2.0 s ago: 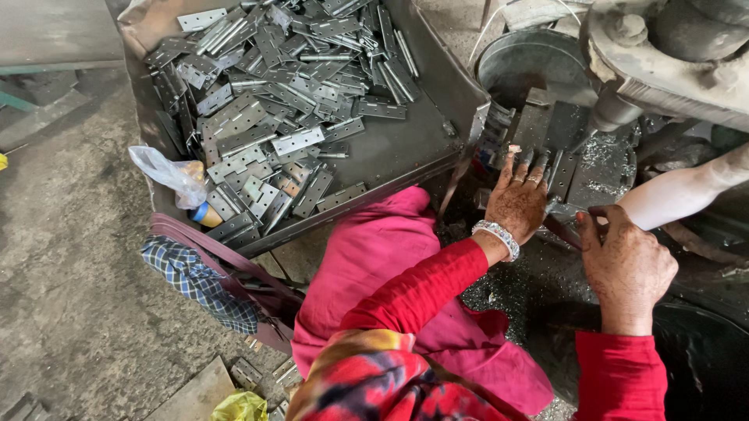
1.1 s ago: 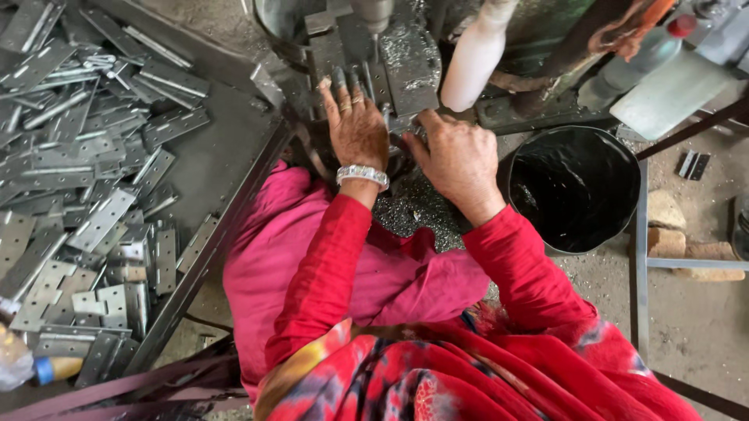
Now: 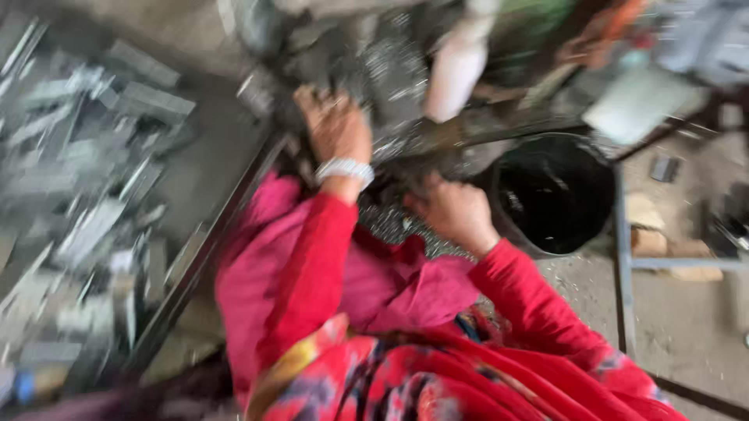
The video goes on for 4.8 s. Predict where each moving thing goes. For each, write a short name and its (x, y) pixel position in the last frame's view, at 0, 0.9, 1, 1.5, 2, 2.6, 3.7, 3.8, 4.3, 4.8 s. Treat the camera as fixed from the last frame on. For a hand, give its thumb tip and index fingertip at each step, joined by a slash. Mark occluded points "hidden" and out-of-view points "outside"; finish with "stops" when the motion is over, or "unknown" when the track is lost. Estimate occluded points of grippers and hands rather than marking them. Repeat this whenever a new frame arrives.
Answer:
clear plastic snack bag: outside outside outside outside outside outside (97, 234) (112, 230) (136, 211) (135, 222)
metal tube lever handle: (404, 181) (396, 181) (400, 178) (411, 175) (380, 158) (390, 152) (351, 144) stops
left hand: (353, 112)/(347, 102) (347, 106)/(342, 94) (350, 98)/(341, 89) (244, 149)/(248, 141) outside outside (162, 242)/(107, 227) (162, 242)/(107, 227) (151, 235)/(95, 225) (141, 221)/(106, 214)
right hand: (414, 206)/(437, 195) (412, 201)/(431, 186) (413, 200)/(432, 192) (428, 193)/(438, 179) (440, 170)/(441, 165) (445, 166)/(452, 162) (156, 227)/(127, 230) (165, 215)/(145, 213) (181, 206)/(171, 202) (170, 223)/(175, 211)

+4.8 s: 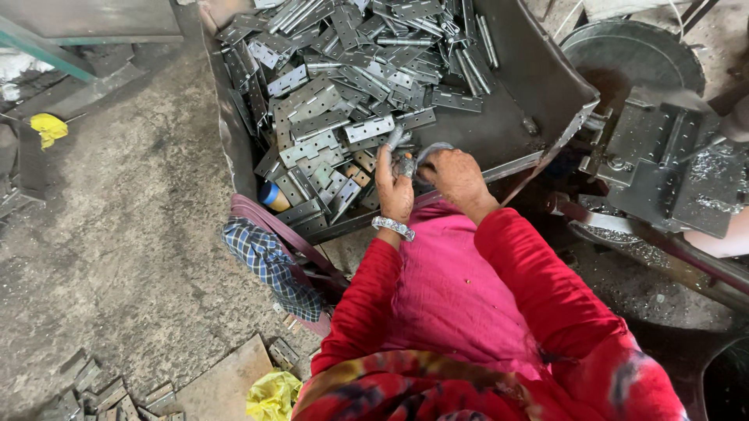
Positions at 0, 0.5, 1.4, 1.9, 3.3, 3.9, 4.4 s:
right hand: (420, 173)/(426, 167) (433, 167)/(431, 161) (440, 165)/(436, 160) (437, 164)/(435, 164) (442, 169)/(442, 171) (452, 165)/(452, 162) (449, 151)/(453, 142)

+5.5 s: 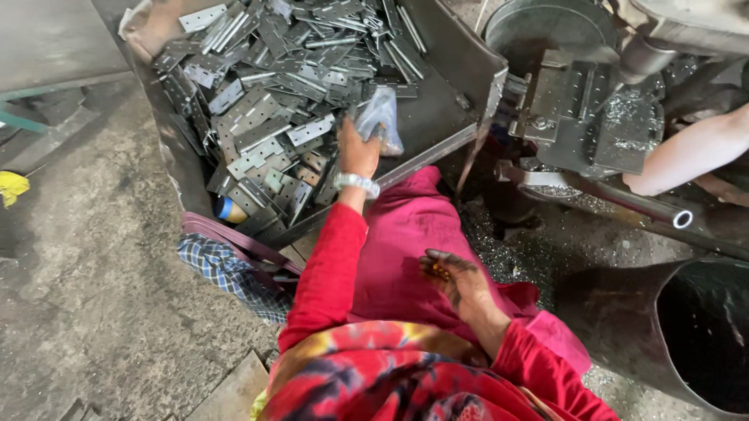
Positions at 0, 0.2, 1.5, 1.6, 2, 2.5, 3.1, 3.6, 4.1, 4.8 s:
clear plastic snack bag: (380, 120) (368, 151) stops
steel hinge: hidden hidden hidden hidden (240, 144) (328, 172) (465, 264) (492, 282) (473, 298) (493, 299)
left hand: (374, 130)/(349, 109) (356, 166)/(324, 149) (323, 186)/(303, 166) (307, 169)/(290, 145) (269, 168)/(247, 150) (331, 195)/(313, 163) (464, 272)/(465, 243) (496, 287)/(497, 270) (481, 295)/(485, 284) (486, 293)/(474, 258)

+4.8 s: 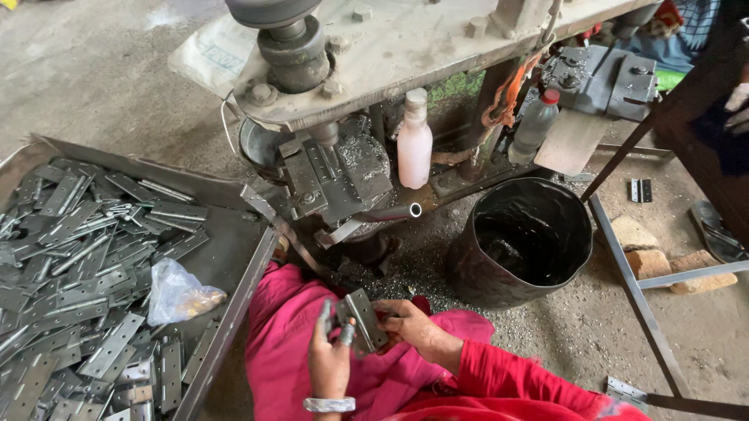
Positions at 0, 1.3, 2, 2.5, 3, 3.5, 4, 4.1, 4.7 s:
metal tube lever handle: (372, 216) (382, 235) (371, 233) (362, 230) stops
steel hinge: (363, 322) (323, 172) (321, 181) (322, 184) (320, 184) (319, 185) (314, 193) (317, 183) (320, 189)
left hand: (352, 323)/(329, 303) (343, 205)/(329, 195) (336, 214)/(327, 191) (334, 221)/(322, 196) (331, 220)/(320, 199) (330, 219)/(320, 195) (325, 223)/(320, 209) (330, 219)/(323, 206) (331, 221)/(325, 205)
right hand: (381, 322)/(369, 309) (403, 239)/(402, 231) (380, 242)/(394, 232) (371, 227)/(379, 219) (370, 230)/(376, 219) (372, 227)/(379, 222) (370, 228)/(381, 229) stops

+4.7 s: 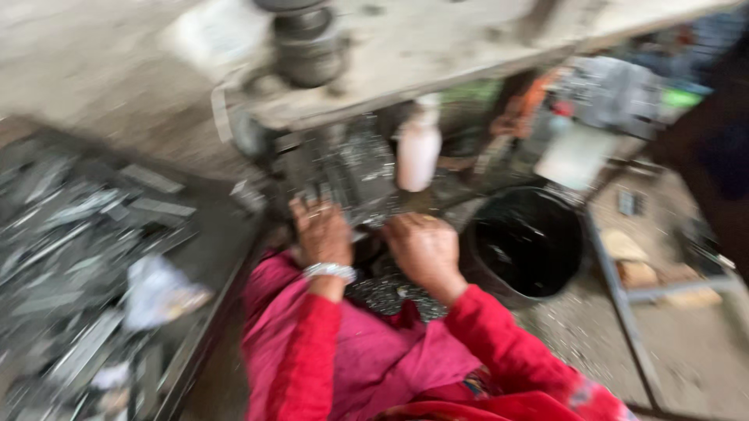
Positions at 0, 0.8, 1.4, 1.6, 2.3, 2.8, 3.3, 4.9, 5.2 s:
left hand: (338, 216)/(332, 199) (333, 219)/(324, 193) (331, 221)/(322, 193) (331, 220)/(321, 193) (329, 221)/(319, 194) (328, 222)/(319, 194) (327, 221)/(317, 196) outside outside

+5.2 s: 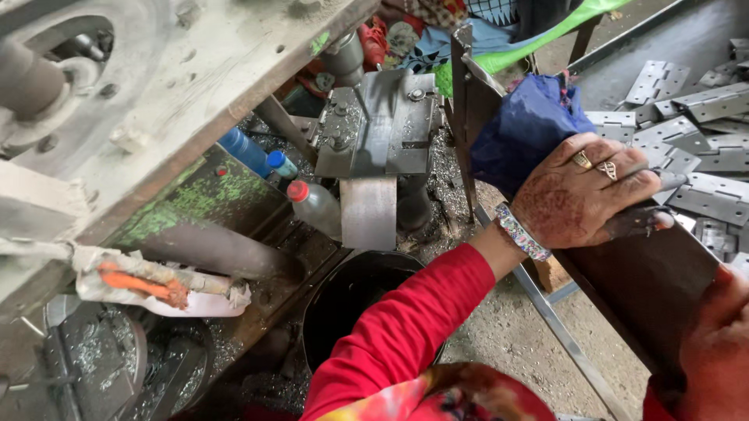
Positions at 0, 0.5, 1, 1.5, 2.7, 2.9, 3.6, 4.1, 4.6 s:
left hand: (614, 225)/(656, 181) (611, 226)/(647, 181) (606, 217)/(636, 175) (601, 222)/(638, 180) (614, 208)/(622, 171) (618, 211)/(619, 169) (347, 414)/(357, 409) outside outside
right hand: (707, 306)/(705, 308) (711, 297)/(707, 310) (711, 298)/(708, 322) (708, 298)/(702, 304) (687, 286)/(687, 306) (681, 274)/(687, 295) (690, 262)/(694, 286) (689, 244)/(697, 268) (709, 246)/(721, 261)

